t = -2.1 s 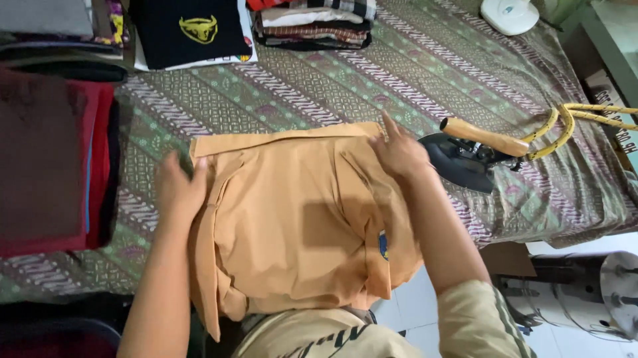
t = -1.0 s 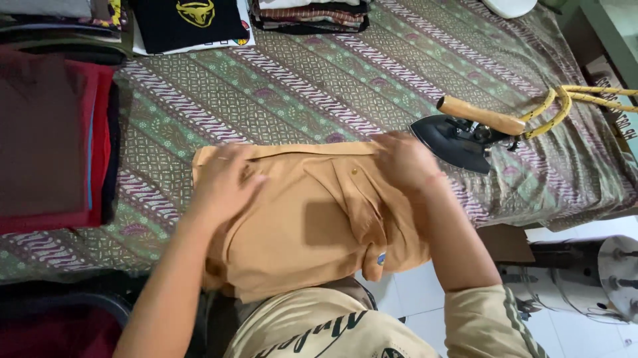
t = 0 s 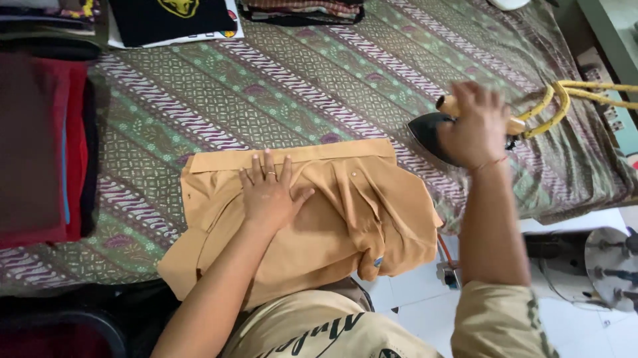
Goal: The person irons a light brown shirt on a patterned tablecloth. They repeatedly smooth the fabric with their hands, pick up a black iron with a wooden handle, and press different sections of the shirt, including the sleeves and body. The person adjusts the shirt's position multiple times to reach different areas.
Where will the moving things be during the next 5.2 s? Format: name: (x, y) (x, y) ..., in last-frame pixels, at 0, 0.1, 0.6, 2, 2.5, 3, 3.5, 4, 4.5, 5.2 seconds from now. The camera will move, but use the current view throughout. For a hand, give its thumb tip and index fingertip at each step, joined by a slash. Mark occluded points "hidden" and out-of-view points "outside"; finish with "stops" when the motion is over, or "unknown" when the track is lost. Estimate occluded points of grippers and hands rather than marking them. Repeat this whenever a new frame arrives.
black iron with wooden handle: (459, 132) (463, 133) (440, 130) (306, 146) (260, 152) (220, 149) (214, 151) (207, 144) (297, 141) (387, 136)
left hand: (310, 193)/(287, 160) (306, 192)/(285, 157) (193, 163)/(175, 164) (185, 169)/(177, 172) (181, 177)/(171, 177) (165, 198)/(155, 189) (162, 200)/(149, 197) (166, 198)/(152, 204) (180, 194)/(162, 197) (181, 194)/(166, 191)
right hand: (447, 127)/(449, 89) (465, 126)/(467, 95) (445, 110)/(447, 94) (306, 130)/(298, 119) (255, 133)/(247, 125) (212, 132)/(202, 124) (206, 132)/(195, 125) (191, 125)/(178, 121) (289, 119)/(278, 116) (392, 125)/(381, 114)

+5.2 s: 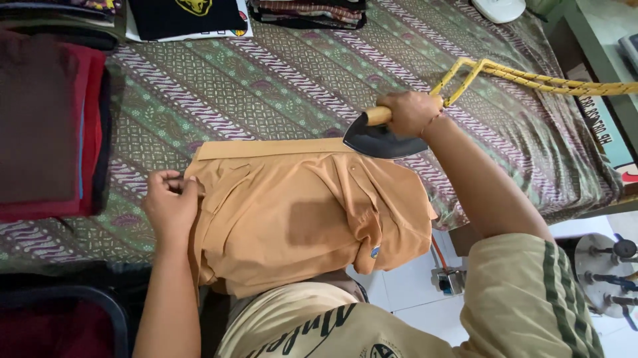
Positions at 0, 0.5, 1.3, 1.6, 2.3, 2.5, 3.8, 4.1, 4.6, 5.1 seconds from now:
light brown shirt: (304, 214) (304, 214) (304, 214) (304, 214) (304, 214) (304, 214) (313, 217) (305, 220) (301, 221) (317, 177)
black iron with wooden handle: (390, 132) (343, 135) (236, 142) (311, 133) (422, 123) (439, 112) (453, 119) stops
left hand: (193, 184)/(179, 181) (192, 185)/(179, 183) (184, 189)/(171, 190) (181, 186)/(171, 188) (188, 189)/(179, 187) (185, 188)/(178, 186) (327, 172)/(317, 125) (288, 180)/(283, 164) (240, 211)/(220, 203) (165, 39)/(169, 51)
right hand: (394, 123)/(383, 113) (341, 123)/(331, 110) (219, 121)/(211, 120) (306, 114)/(295, 112) (425, 112)/(411, 100) (437, 96)/(437, 80) (406, 144)/(424, 101) (376, 205)/(385, 203) (400, 185)/(398, 180) (434, 75)/(437, 67)

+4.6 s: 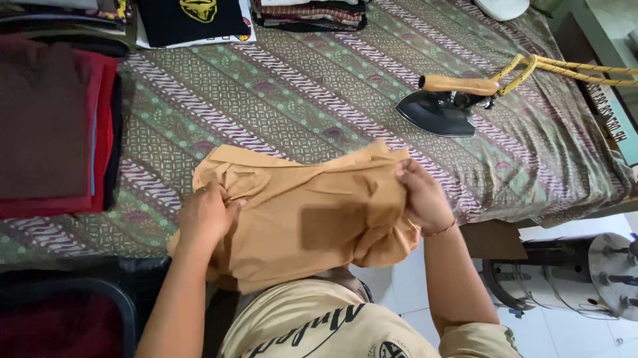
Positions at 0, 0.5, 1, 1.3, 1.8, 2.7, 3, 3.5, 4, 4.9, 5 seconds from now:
light brown shirt: (301, 214) (313, 164) outside (299, 41) (277, 96) (272, 100) (275, 101) (276, 100) (278, 106) (272, 100) (272, 103)
left hand: (243, 205)/(223, 198) (167, 37)/(171, 49) outside (152, 57)/(137, 35) (262, 157)/(258, 135) (291, 153)/(290, 148) (300, 166)/(304, 157) (244, 169)/(247, 153) (230, 174)/(225, 167) (214, 169)/(198, 164) (221, 153)/(213, 140)
right hand: (399, 176)/(396, 171) (426, 62)/(429, 55) outside (441, 76)/(441, 61) (399, 174)/(407, 149) (409, 170)/(409, 152) (337, 140)/(324, 133) (316, 137)/(305, 129) (326, 153)/(331, 157) (344, 151)/(341, 145) (347, 151)/(340, 146)

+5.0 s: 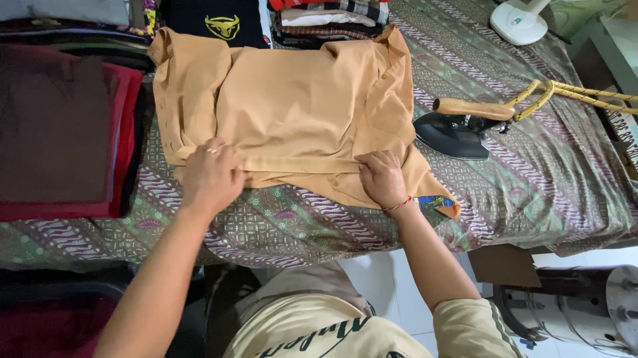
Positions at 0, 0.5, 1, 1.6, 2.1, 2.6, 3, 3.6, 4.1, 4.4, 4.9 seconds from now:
light brown shirt: (291, 117) (281, 118) (276, 129) (272, 133) (256, 111) (208, 50) (247, 101) (263, 128) (263, 125) (260, 124) (258, 128)
left hand: (240, 163)/(233, 150) (291, 168)/(291, 162) (227, 181)/(219, 187) (167, 199)/(179, 193) (214, 171)/(224, 162) (153, 134)/(148, 132) (227, 168)/(218, 180) (228, 211)/(206, 189) (330, 147)/(341, 135) (337, 133)/(339, 127) (332, 132)/(327, 125)
right hand: (362, 167)/(356, 161) (377, 173)/(377, 159) (391, 208)/(412, 180) (390, 177)/(397, 154) (339, 85)/(358, 81) outside (372, 158)/(383, 140) (413, 196)/(412, 174) (396, 151)/(395, 142) (397, 157)/(398, 151) (400, 144)/(399, 131)

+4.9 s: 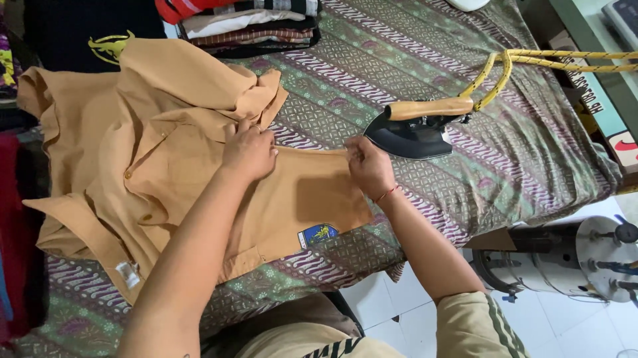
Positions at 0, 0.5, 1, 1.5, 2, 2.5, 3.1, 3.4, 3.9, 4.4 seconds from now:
black iron with wooden handle: (416, 129) (416, 129) (416, 129) (416, 129) (416, 129) (416, 129) (416, 122) (419, 132) (410, 164) (351, 183)
left hand: (275, 152)/(268, 145) (327, 202)/(314, 166) (335, 182)/(329, 154) (336, 164)/(332, 157) (341, 158)/(345, 145) (335, 198)/(321, 171) (345, 218)/(329, 178) (312, 222)/(300, 192) (297, 251)/(285, 233) (284, 255)/(284, 239)
right hand: (351, 160)/(348, 145) (368, 223)/(373, 216) (370, 219)/(376, 204) (365, 226)/(370, 200) (374, 227)/(375, 207) (360, 204)/(365, 178) (418, 124)/(421, 88) (422, 112)/(433, 100) (426, 154)/(433, 139) (366, 161)/(364, 149)

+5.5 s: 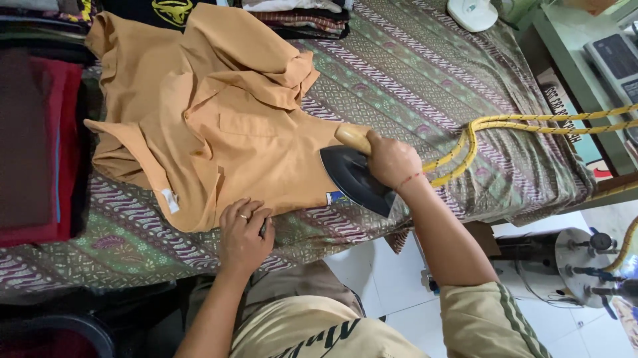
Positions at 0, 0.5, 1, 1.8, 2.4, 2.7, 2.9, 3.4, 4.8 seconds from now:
black iron with wooden handle: (362, 172) (334, 127) (333, 158) (335, 193) (383, 149) (385, 193) (373, 194) (322, 195) (341, 208)
left hand: (270, 218)/(271, 213) (264, 217)/(268, 213) (261, 217)/(267, 210) (214, 213)/(193, 208) (238, 223)/(209, 189) (227, 226)/(205, 185) (223, 225)/(202, 187) (217, 215)/(186, 192) (197, 219)/(189, 201)
right hand: (375, 155)/(372, 144) (346, 102)/(342, 96) (343, 139)/(338, 128) (347, 174)/(334, 163) (395, 133)/(393, 115) (400, 180)/(392, 164) (388, 182)/(375, 164) (332, 179)/(318, 165) (349, 189)/(337, 178)

